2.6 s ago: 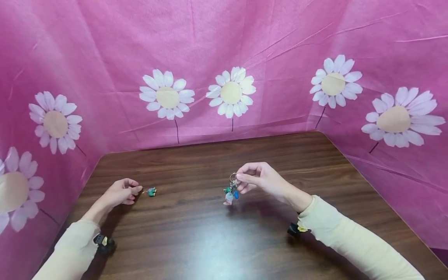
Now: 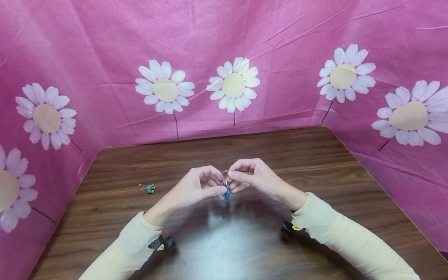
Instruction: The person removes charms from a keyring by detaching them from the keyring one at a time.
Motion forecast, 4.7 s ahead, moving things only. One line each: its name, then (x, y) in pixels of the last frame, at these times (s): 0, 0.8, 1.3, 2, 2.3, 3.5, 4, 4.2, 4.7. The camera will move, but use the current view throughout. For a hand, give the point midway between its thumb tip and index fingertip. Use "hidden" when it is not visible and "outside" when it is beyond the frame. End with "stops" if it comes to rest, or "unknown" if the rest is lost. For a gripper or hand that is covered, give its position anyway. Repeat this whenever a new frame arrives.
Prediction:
left hand: (229, 188) (229, 185) (231, 185) (229, 183) (227, 183) (224, 187) (227, 185) (226, 183) (225, 177)

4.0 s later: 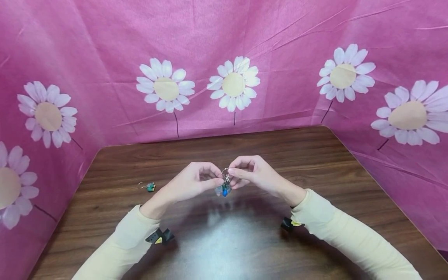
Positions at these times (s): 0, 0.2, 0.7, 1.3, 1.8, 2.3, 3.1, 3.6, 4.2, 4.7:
left hand: (228, 183) (226, 182) (226, 176) (226, 176) (226, 174) (226, 177) (226, 173) (227, 174) stops

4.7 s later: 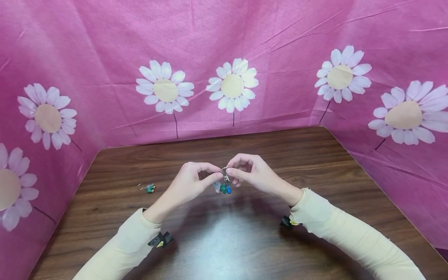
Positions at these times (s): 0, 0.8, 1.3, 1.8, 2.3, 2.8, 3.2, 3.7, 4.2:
right hand: (231, 172) (231, 176) (231, 181) (228, 181) (230, 181) (230, 175) (230, 175) (230, 182) (231, 180)

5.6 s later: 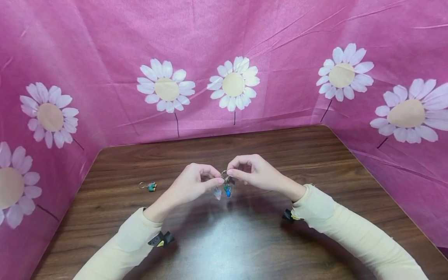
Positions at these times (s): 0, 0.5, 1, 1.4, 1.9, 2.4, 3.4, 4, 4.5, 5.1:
left hand: (228, 184) (226, 181) (225, 180) (224, 180) (226, 179) (226, 174) stops

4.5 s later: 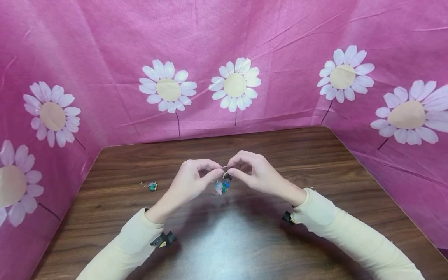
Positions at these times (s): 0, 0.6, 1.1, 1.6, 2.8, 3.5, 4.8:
keyring with key and blue and green charms: (226, 180) (228, 179) (228, 178) (230, 183) (229, 187) (229, 185) (231, 189)
pink and grey figure charm: (218, 187) (216, 185) (217, 187) (218, 185) (221, 186) (212, 179) (136, 192)
left hand: (227, 173) (226, 174) (227, 177) (227, 175) (228, 177) (216, 169) (132, 184)

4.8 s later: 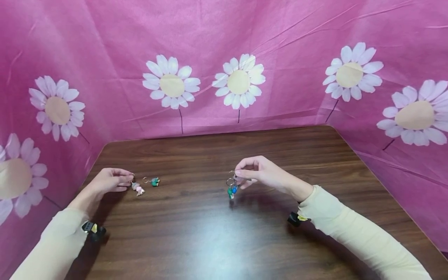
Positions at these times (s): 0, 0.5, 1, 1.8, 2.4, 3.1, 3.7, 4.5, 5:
left hand: (135, 180) (132, 179) (160, 168) (228, 183) (229, 182) stops
right hand: (239, 176) (237, 177) (236, 178) (230, 178) (232, 175) stops

